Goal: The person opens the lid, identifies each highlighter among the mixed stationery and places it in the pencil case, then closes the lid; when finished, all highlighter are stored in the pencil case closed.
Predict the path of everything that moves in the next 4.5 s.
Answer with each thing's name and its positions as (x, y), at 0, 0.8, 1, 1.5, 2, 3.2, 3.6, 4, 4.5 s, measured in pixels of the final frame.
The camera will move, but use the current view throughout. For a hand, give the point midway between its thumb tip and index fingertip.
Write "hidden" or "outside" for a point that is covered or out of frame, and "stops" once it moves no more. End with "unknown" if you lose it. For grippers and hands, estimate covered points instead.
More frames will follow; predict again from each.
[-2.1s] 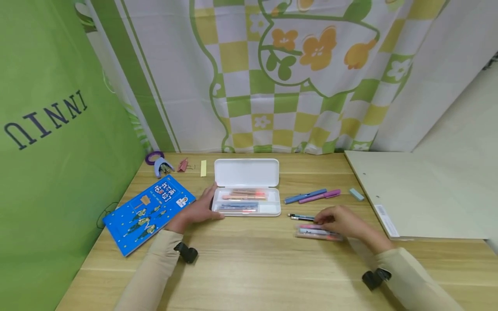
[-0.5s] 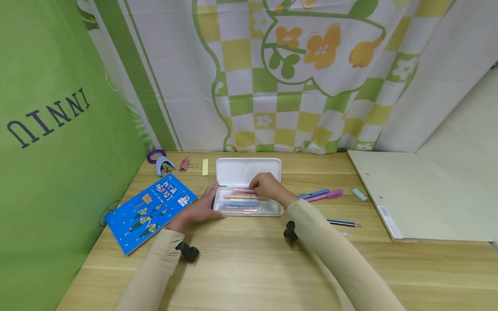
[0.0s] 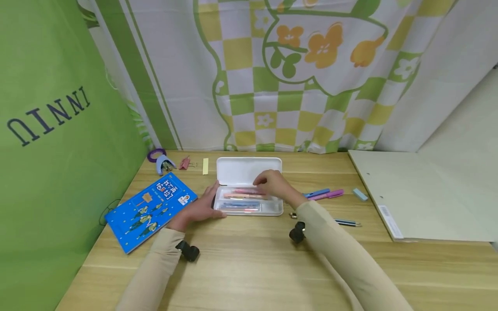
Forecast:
white-gray highlighter: (320, 232) (320, 232) (320, 232) (320, 233) (320, 232) (238, 202) stops
right hand: (260, 185) (312, 207) (319, 223) (320, 233) (320, 231) (242, 200) (240, 201) (249, 200) (249, 201)

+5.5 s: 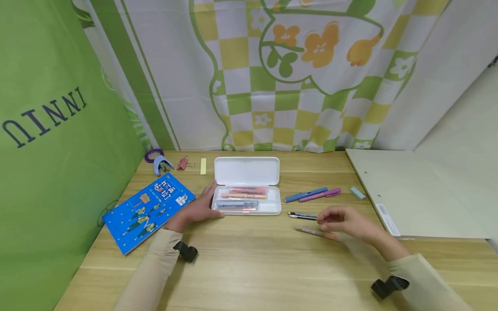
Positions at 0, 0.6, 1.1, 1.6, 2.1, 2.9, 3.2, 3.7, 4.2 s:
peach highlighter with orange cap: (316, 233) (314, 234) (296, 210) (250, 191) stops
right hand: (321, 221) (318, 233) (303, 210) (259, 191) (251, 195) (271, 183) (291, 170) (284, 167) (279, 167)

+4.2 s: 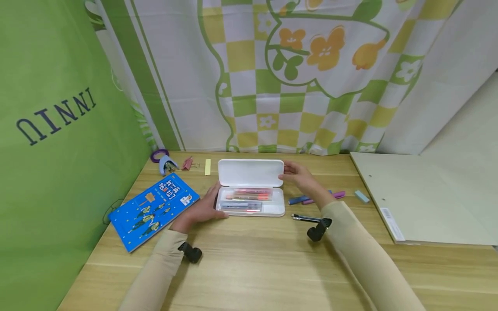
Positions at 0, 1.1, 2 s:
white pencil case: (251, 188) (251, 201) (251, 201)
right hand: (283, 169) (281, 199) unknown

